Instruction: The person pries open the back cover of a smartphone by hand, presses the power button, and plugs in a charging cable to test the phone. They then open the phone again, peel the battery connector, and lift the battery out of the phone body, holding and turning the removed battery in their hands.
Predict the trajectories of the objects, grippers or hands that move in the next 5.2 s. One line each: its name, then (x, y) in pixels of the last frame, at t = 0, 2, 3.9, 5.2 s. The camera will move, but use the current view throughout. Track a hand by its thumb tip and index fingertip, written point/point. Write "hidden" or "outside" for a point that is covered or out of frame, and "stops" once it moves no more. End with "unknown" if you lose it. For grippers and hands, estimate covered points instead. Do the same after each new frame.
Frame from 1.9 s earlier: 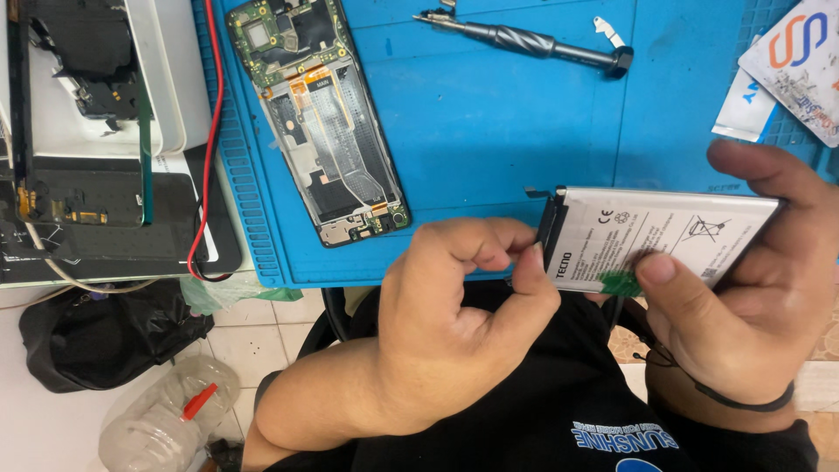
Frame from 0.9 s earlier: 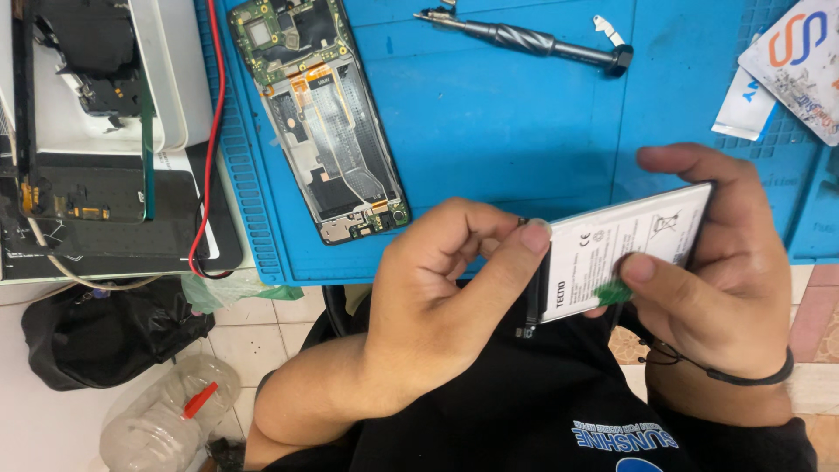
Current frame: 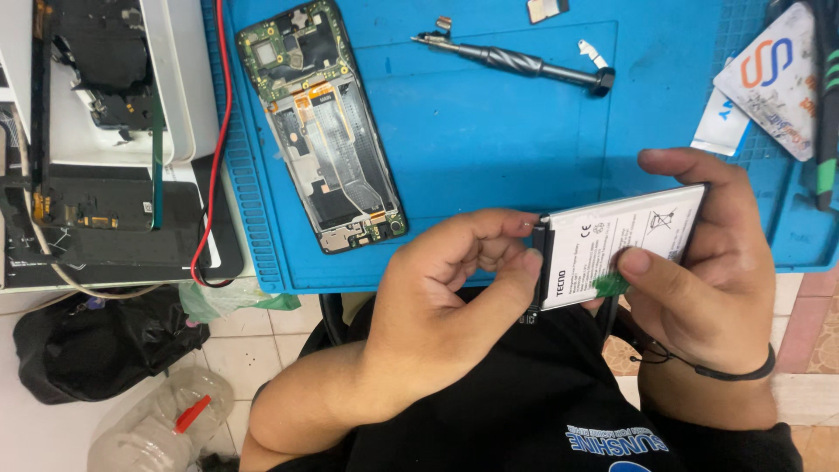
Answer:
silver TECNO phone battery: (612, 245) (608, 237) (606, 264) (592, 265)
left hand: (533, 267)/(531, 232) (551, 262)/(548, 239) (549, 282)/(552, 261) (540, 253)/(542, 183)

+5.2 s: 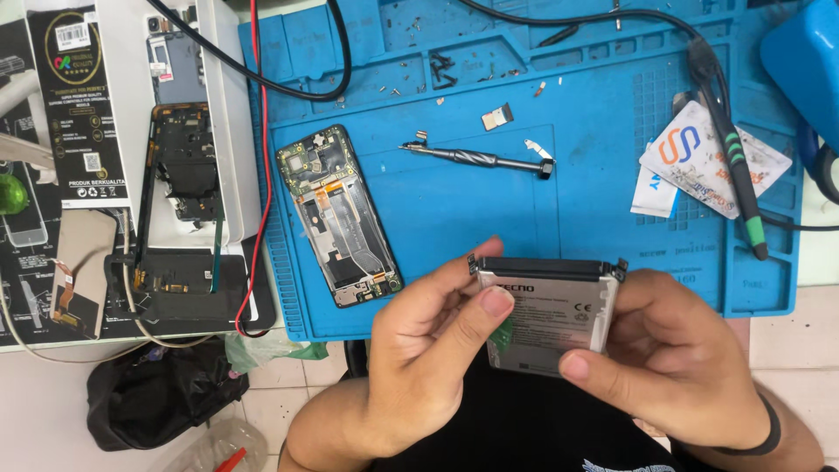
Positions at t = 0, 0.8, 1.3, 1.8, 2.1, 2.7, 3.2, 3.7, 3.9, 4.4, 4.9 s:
silver TECNO phone battery: (548, 315) (541, 331) (545, 318) (540, 322) (531, 317) (543, 341) (543, 358) (535, 361) (534, 361) (536, 373) (531, 375)
left hand: (494, 305)/(497, 249) (490, 321)/(472, 275) (507, 324)/(472, 239) (547, 325)/(538, 252) (541, 331)/(538, 261) (551, 352)/(551, 277) (550, 369)/(556, 293) (541, 372)/(549, 298) (541, 374)/(550, 300) (538, 389)/(554, 315) (530, 392)/(548, 314)
right hand: (580, 364)/(586, 313) (566, 400)/(579, 338) (575, 379)/(584, 320) (599, 294)/(591, 255) (591, 305)/(578, 278) (596, 315)/(583, 293) (608, 332)/(588, 318) (598, 346)/(572, 317) (597, 356)/(576, 326) (596, 365)/(587, 351) (589, 370)/(582, 352)

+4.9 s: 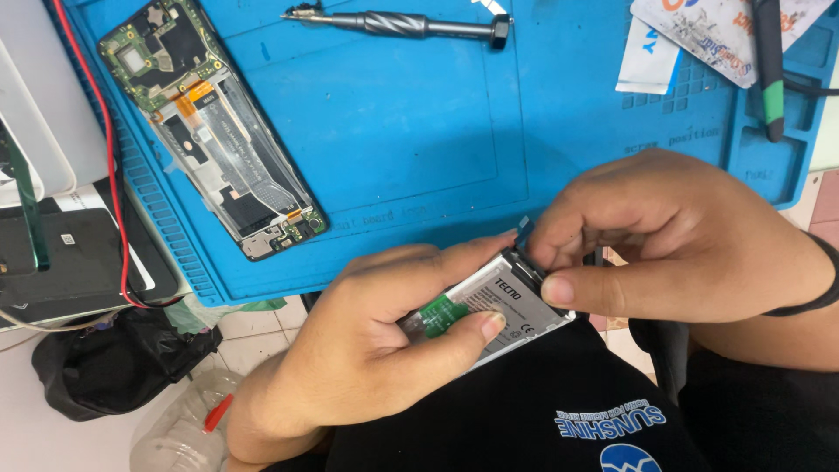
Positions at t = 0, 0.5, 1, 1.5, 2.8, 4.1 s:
silver TECNO phone battery: (490, 312) (488, 313) (487, 310) (485, 309) (477, 309) (481, 295)
left hand: (489, 334)/(507, 236) (488, 334)/(502, 240) (486, 336)/(504, 245) (482, 332)/(503, 242) (476, 327)/(494, 231) (488, 313)/(502, 225)
right hand: (559, 297)/(550, 276) (555, 298)/(549, 280) (558, 289)/(550, 281) (560, 288)/(545, 278) (553, 273)/(530, 270) (545, 268)/(538, 252)

